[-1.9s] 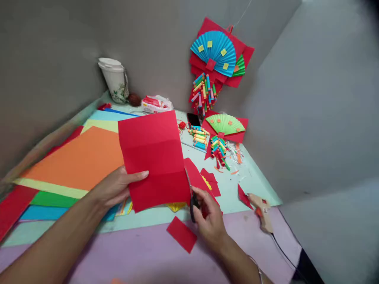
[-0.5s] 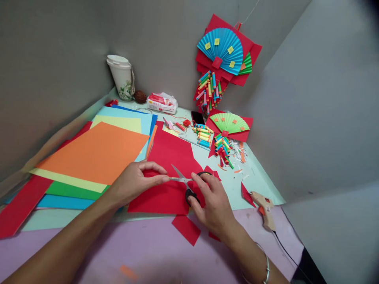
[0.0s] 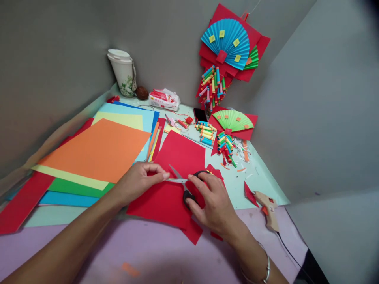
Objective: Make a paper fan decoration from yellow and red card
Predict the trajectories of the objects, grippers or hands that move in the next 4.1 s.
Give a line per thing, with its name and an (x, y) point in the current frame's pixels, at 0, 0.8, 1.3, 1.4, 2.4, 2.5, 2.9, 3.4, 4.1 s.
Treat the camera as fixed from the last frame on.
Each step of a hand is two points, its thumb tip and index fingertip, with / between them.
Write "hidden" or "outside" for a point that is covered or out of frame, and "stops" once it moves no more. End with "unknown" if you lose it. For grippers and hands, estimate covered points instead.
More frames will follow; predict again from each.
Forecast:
large creased red card sheet: (172, 178) (175, 184) (176, 171) (175, 171) (177, 172) (178, 170) (173, 180) (172, 169) (174, 179)
black-handled scissors: (185, 182) (185, 184) (188, 181) (190, 180) (186, 184) (187, 181) (190, 177) (190, 181) (194, 177)
left hand: (171, 174)/(165, 182) (171, 182)/(172, 187) (170, 172)/(169, 179) (171, 172)/(171, 178) (170, 173)/(170, 177) (170, 172)/(170, 177) (172, 175)/(171, 180) (165, 167)/(163, 172) (173, 175)/(171, 181)
right hand: (191, 199)/(189, 178) (194, 198)/(185, 178) (199, 194)/(189, 176) (200, 193)/(190, 175) (194, 200)/(188, 179) (196, 198)/(190, 177) (199, 195)/(192, 176) (199, 196)/(192, 176) (205, 192)/(197, 174)

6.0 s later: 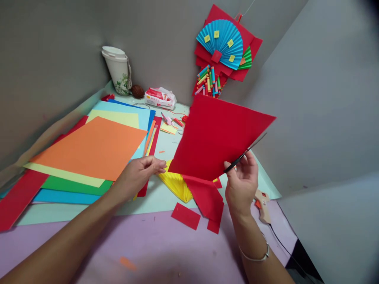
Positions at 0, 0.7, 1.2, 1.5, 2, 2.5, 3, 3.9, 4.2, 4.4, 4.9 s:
large creased red card sheet: (216, 137) (198, 157) (184, 166) (176, 182) (165, 206) (168, 201) (191, 155) (161, 151) (159, 157) (157, 160) (149, 152)
black-handled scissors: (242, 156) (226, 159) (216, 161) (227, 158) (220, 163) (211, 168) (232, 161) (218, 161) (207, 164) (206, 165) (206, 170)
left hand: (167, 162)/(165, 171) (171, 169)/(170, 164) (166, 162)/(171, 161) (162, 168)/(167, 163) (161, 181)/(169, 179) (153, 173)/(159, 168) (152, 167)/(172, 156) (165, 170)/(167, 163) (160, 172)/(163, 163) (159, 178)/(162, 158) (153, 170)/(152, 160)
right hand: (228, 164)/(245, 150) (218, 163)/(226, 154) (209, 166)/(217, 155) (225, 161)/(226, 154) (221, 167)/(216, 156) (206, 173)/(209, 158) (228, 159)/(236, 156) (212, 166)/(218, 154) (202, 171)/(207, 159) (200, 171)/(207, 160) (204, 180)/(203, 163)

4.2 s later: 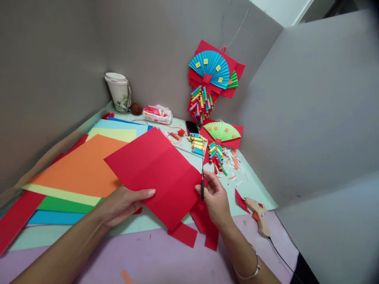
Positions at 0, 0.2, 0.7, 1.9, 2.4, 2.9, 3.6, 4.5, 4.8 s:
large creased red card sheet: (156, 174) (154, 176) (146, 168) (138, 163) (139, 164) (135, 162) stops
black-handled scissors: (203, 177) (201, 178) (202, 184) (199, 193) stops
left hand: (157, 189)/(159, 178) (155, 195)/(159, 174) (150, 186)/(150, 176) (143, 182)/(139, 170) (142, 184)/(140, 170) (139, 181)/(136, 165) stops
right hand: (197, 185)/(202, 173) (195, 185)/(202, 173) (200, 194)/(199, 177) (201, 207)/(194, 189) (200, 207)/(194, 189) stops

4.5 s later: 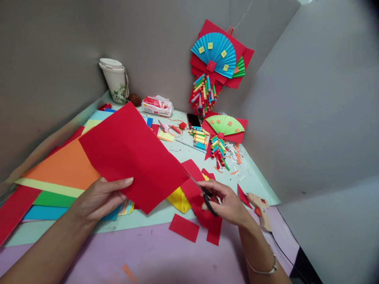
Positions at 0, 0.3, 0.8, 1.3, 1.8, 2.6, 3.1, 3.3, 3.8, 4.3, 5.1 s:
left hand: (137, 178)/(135, 162) (137, 178)/(134, 160) (138, 179)/(134, 160) (138, 178)/(135, 160) (138, 179)/(134, 161) (138, 180)/(136, 161) (139, 179)/(135, 161) (138, 179)/(136, 160) (138, 179)/(136, 160) (141, 180)/(138, 161) (145, 180)/(141, 166)

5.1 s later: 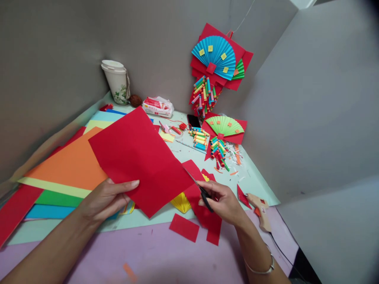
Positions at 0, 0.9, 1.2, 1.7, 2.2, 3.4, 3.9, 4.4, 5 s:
large creased red card sheet: (141, 159) (144, 161) (146, 162) (146, 162) (146, 162) (156, 177) (149, 192) (152, 196) (167, 218)
black-handled scissors: (199, 188) (199, 187) (199, 187) (199, 186) (199, 186) (196, 184) (191, 192) (197, 189) hidden
left hand: (146, 180)/(142, 166) (148, 184)/(145, 169) (149, 186)/(147, 170) (148, 184)/(147, 171) (148, 184)/(147, 169) (151, 190)/(156, 172) (135, 175)/(144, 167) (139, 175)/(147, 167) (157, 188)/(165, 180)
right hand: (200, 201)/(194, 183) (200, 200)/(194, 183) (199, 201)/(194, 183) (200, 200)/(194, 182) (199, 200)/(194, 183) (191, 194)/(192, 177) (184, 206)/(185, 184) (192, 196)/(191, 180) (178, 230)/(169, 219)

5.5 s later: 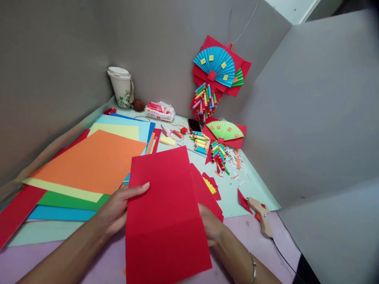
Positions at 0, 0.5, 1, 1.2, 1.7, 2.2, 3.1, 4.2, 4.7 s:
large creased red card sheet: (165, 213) (160, 205) (155, 203) (155, 203) (156, 205) (157, 206) (163, 209) (167, 210) (166, 210)
black-handled scissors: hidden (194, 195) (190, 191) (192, 190) (192, 190) (193, 190) (195, 188) (200, 190) (200, 190)
left hand: (153, 185)/(160, 180) (147, 180)/(152, 173) (144, 179)/(148, 169) (143, 179)/(147, 171) (147, 181)/(149, 171) (149, 181)/(151, 172) (151, 182)/(154, 175) (154, 187)/(156, 176) (154, 187)/(155, 177)
right hand: (180, 221)/(171, 215) (189, 200)/(185, 186) (190, 199)/(182, 185) (194, 199)/(186, 185) (194, 196)/(186, 186) (194, 196)/(188, 185) (196, 193)/(188, 188) (196, 188)/(190, 185) (196, 188)/(190, 183)

